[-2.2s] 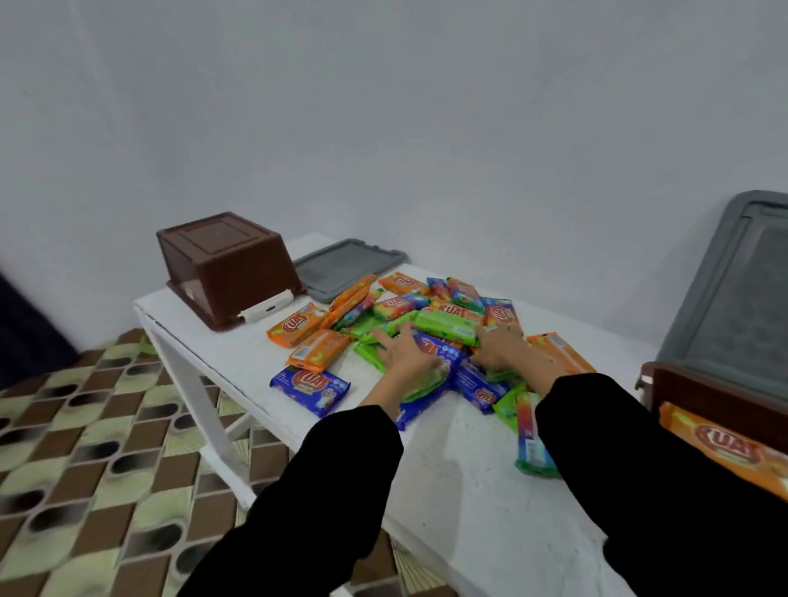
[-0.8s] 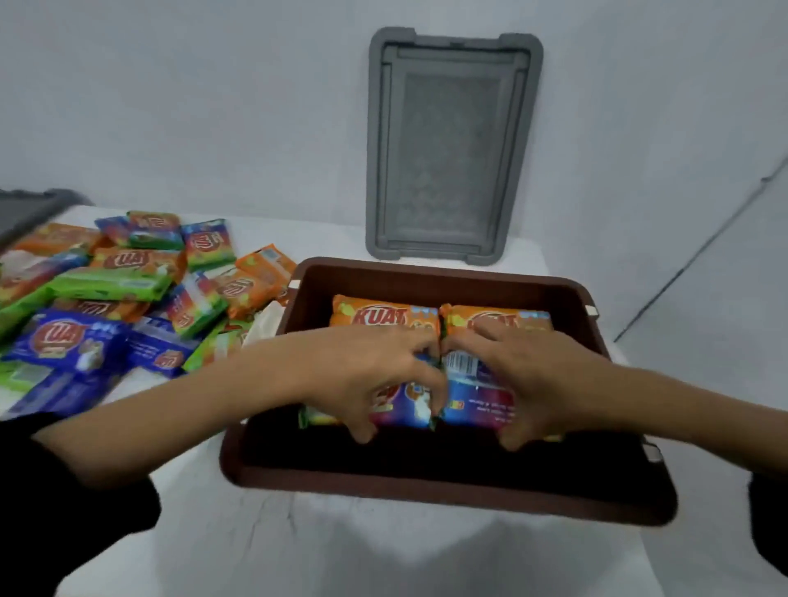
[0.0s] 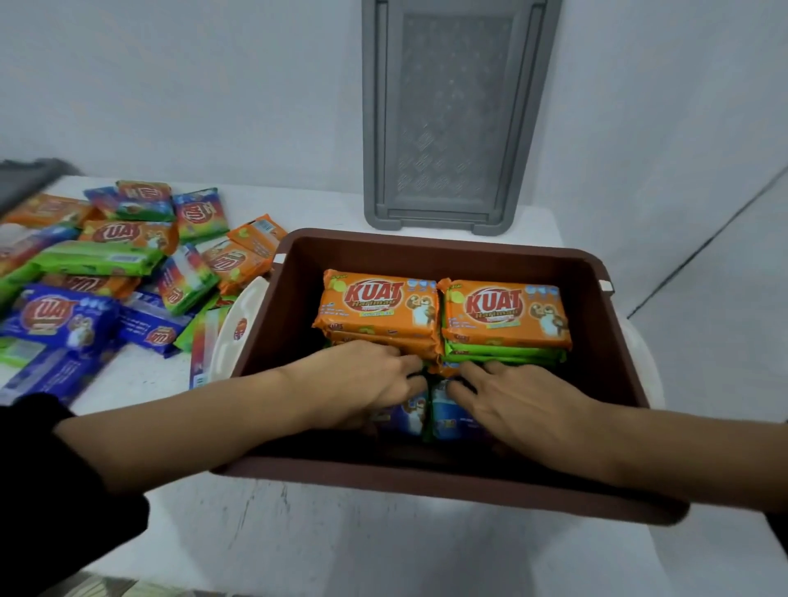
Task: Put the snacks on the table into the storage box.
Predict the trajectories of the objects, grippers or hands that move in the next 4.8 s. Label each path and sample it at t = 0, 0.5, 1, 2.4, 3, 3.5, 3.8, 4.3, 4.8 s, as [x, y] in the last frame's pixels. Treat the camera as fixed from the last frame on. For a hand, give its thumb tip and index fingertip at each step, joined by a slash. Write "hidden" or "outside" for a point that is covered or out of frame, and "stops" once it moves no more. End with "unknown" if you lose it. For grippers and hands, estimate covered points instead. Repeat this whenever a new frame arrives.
rainbow snack packet: [396, 415] [400, 412] [376, 399] [376, 399] [376, 399] [376, 399] hidden hidden hidden
rainbow snack packet: [461, 416] [468, 413] [489, 416] [489, 416] [489, 416] [489, 416] hidden hidden hidden
green snack packet: [98, 259] [98, 259] [98, 259] [117, 272] [148, 185] [371, 360] [395, 402] [375, 399] [374, 388]
orange snack packet: [232, 262] [232, 262] hidden [247, 251] [269, 171] [506, 362] [486, 414] [493, 408] [474, 399]
left hand: [396, 410]/[436, 371] [400, 423]/[433, 379] [292, 256]/[318, 232] [120, 283]/[154, 249] [150, 203]/[197, 169] [364, 400]/[430, 343] [355, 448]/[402, 392] [418, 397]/[438, 365] [152, 294]/[178, 248]
right hand: [473, 412]/[433, 367] [461, 420]/[454, 379] [340, 289]/[283, 247] [236, 276]/[202, 231] [261, 197]/[214, 129] [496, 419]/[418, 310] [485, 430]/[430, 364] [450, 419]/[417, 359] [204, 256]/[146, 212]

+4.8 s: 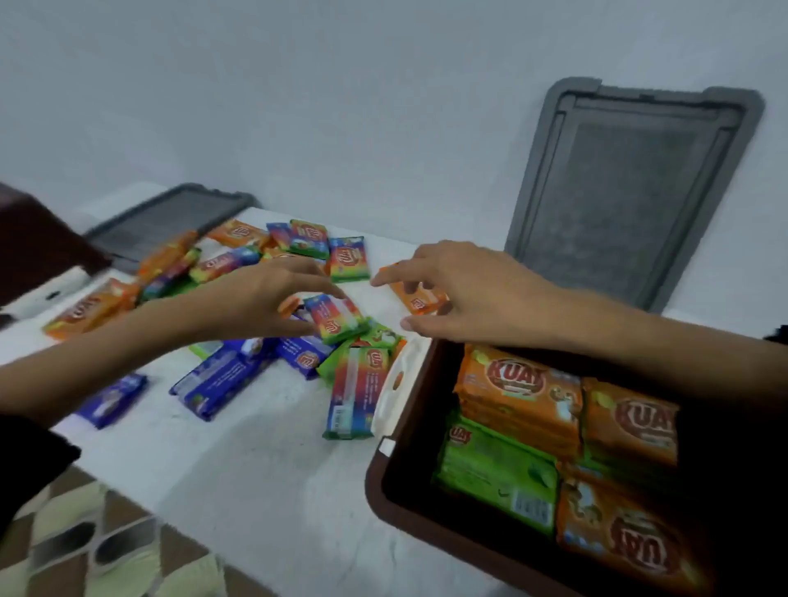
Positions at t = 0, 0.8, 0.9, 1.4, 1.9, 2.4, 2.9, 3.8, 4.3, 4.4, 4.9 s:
blue snack packet: [224, 375] [235, 384] [229, 401] [225, 384] [470, 394] [515, 477] [517, 480] [506, 468] stops
rainbow snack packet: [334, 315] [346, 318] [349, 319] [358, 281] [633, 409] [633, 526] [625, 524] [605, 494] stops
blue snack packet: [239, 324] [239, 324] [239, 324] [239, 324] [239, 324] [239, 324] [239, 324] [239, 324] [255, 335] [255, 333] [341, 309]
rainbow snack packet: [357, 391] [357, 391] [357, 391] [357, 391] [357, 391] [357, 391] [357, 391] [357, 391] [335, 401] [331, 388] [488, 321]
left hand: [325, 329]/[350, 293] [238, 403]/[230, 340] [231, 420]/[236, 347] [245, 393]/[255, 325] [481, 457]/[559, 365] [518, 504]/[586, 457] [531, 506]/[583, 458] [227, 366]/[263, 291] [245, 348]/[282, 305] [247, 351]/[282, 303] [343, 342]/[382, 276]
right hand: [394, 315]/[358, 270] [324, 336]/[309, 290] [330, 340]/[311, 292] [339, 308]/[303, 241] [659, 474]/[533, 344] [625, 557]/[559, 455] [599, 535]/[549, 449] [343, 376]/[286, 343] [350, 412]/[294, 396] [345, 402]/[291, 378] [472, 368]/[423, 276]

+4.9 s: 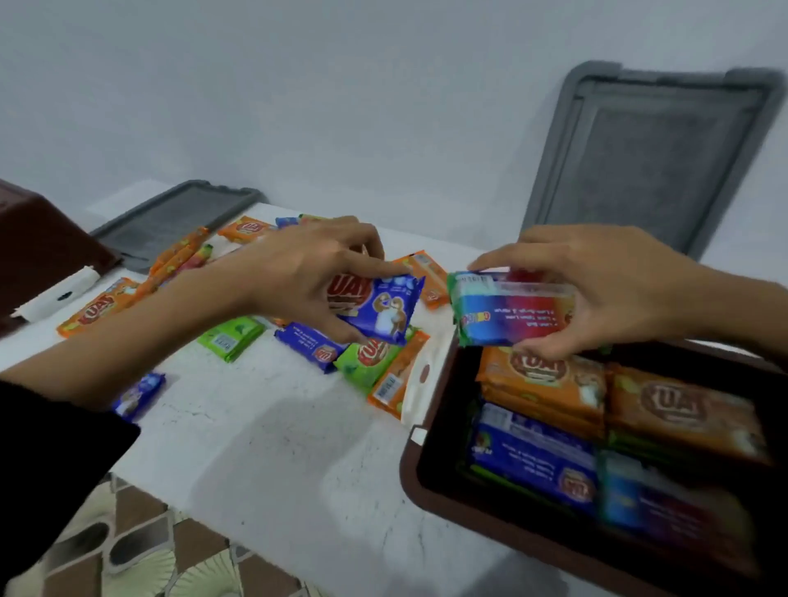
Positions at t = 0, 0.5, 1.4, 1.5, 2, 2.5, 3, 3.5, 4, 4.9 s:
blue snack packet: [366, 302] [541, 458] [532, 454] [536, 445] [536, 445] [536, 445] [536, 445] [536, 445] hidden hidden
rainbow snack packet: [523, 310] [693, 511] [671, 509] [674, 501] [674, 501] [674, 501] [674, 501] [674, 501] hidden hidden
orange snack packet: [281, 295] [281, 295] [281, 295] [281, 295] [281, 295] [284, 300] [277, 275] [423, 284] [547, 445] [532, 442]
blue snack packet: [311, 345] [311, 345] [311, 345] [311, 345] [311, 345] [308, 337] [331, 290] [571, 306] [686, 493] [687, 503]
left hand: [373, 335]/[407, 268] [578, 510]/[643, 432] [614, 498]/[632, 441] [611, 441]/[611, 410] [332, 271]/[340, 252] [269, 317]/[305, 279] [268, 303]/[295, 255] [421, 321]/[473, 257] [568, 487]/[629, 416] [647, 241]/[669, 197]
right hand: [512, 357]/[453, 266] [676, 552]/[629, 415] [646, 522]/[615, 422] [628, 482]/[596, 404] [396, 287]/[368, 251] [302, 366]/[306, 304] [331, 321]/[321, 262] [593, 362]/[515, 241] [694, 543]/[627, 405] [669, 296]/[656, 248]

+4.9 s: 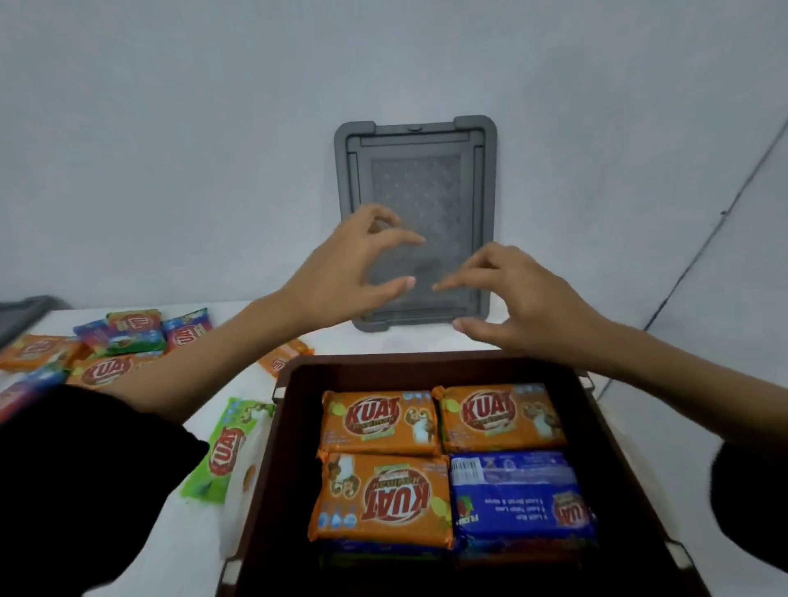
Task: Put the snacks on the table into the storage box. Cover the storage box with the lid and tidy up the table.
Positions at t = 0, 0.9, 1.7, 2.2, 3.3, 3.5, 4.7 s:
gray plastic lid: [416, 222] [422, 193] [441, 407] [446, 467] [454, 444] [453, 441] [445, 451]
left hand: [419, 277]/[426, 235] [400, 244]/[363, 143] [384, 439]/[359, 324] [395, 447]/[371, 386] [450, 452]/[369, 419] [374, 435]/[342, 372] [394, 434]/[338, 362]
right hand: [447, 322]/[428, 281] [467, 246]/[475, 161] [471, 423]/[491, 340] [489, 492]/[510, 413] [530, 409]/[517, 353] [556, 444]/[569, 380] [501, 457]/[528, 390]

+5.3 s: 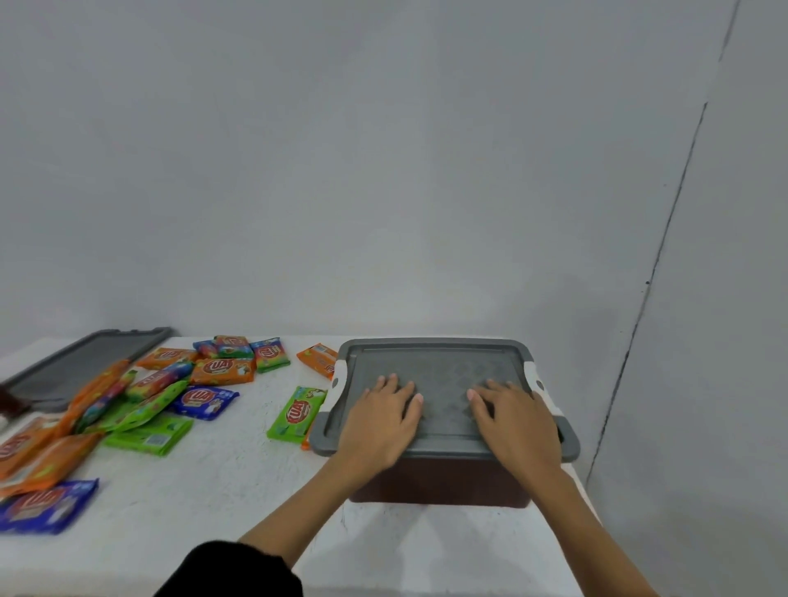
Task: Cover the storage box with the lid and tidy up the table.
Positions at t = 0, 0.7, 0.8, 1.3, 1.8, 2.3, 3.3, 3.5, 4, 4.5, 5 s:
gray plastic lid: [441, 394] [434, 341] [434, 332] [430, 302] stops
brown storage box: [441, 468] [435, 396] [435, 386] [432, 346] [435, 345] [435, 338] stops
brown storage box: hidden hidden hidden hidden hidden outside outside outside outside outside [224, 357]
left hand: [419, 390]/[414, 374] [418, 332]/[415, 343] [416, 324]/[411, 342] [412, 297]/[407, 317] [407, 300]/[407, 305] [333, 355]/[332, 332] outside outside outside outside [150, 293]/[153, 278]
right hand: [473, 388]/[469, 391] [460, 329]/[460, 341] [458, 321]/[458, 335] [453, 294]/[453, 305] [453, 297]/[456, 312] [368, 342]/[373, 320] outside outside outside outside [273, 300]/[261, 284]

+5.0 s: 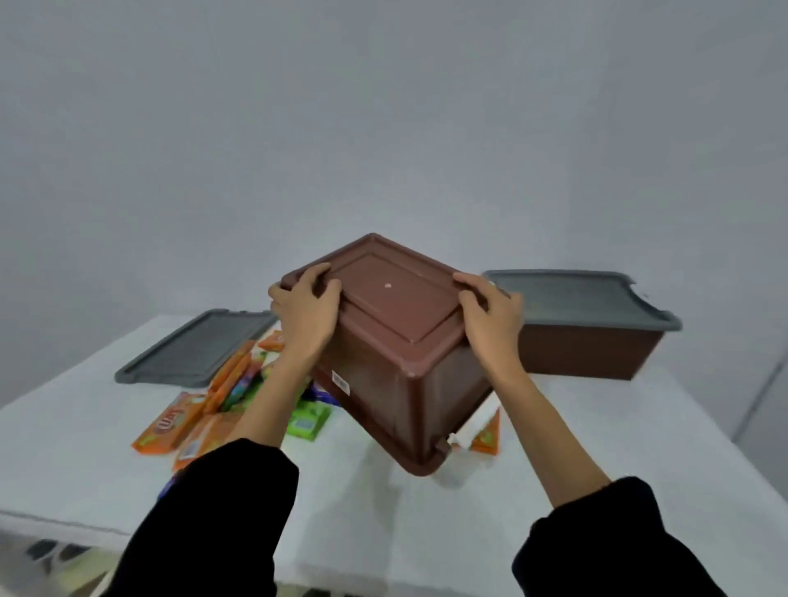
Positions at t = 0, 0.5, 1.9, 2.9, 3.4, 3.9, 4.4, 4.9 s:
brown storage box: [394, 347] [590, 424] [736, 420] [710, 448] [668, 439] [648, 442] [668, 447] [648, 426]
left hand: [331, 277]/[327, 261] [537, 351]/[507, 334] [676, 383]/[627, 321] [599, 413]/[561, 357] [571, 381]/[534, 329] [549, 385]/[514, 341] [550, 368]/[523, 351] [353, 362]/[352, 353]
right hand: [465, 289]/[449, 271] [671, 355]/[649, 341] outside outside [782, 388]/outside [770, 376]/[738, 384] [753, 380]/[751, 354] [469, 341]/[467, 325]

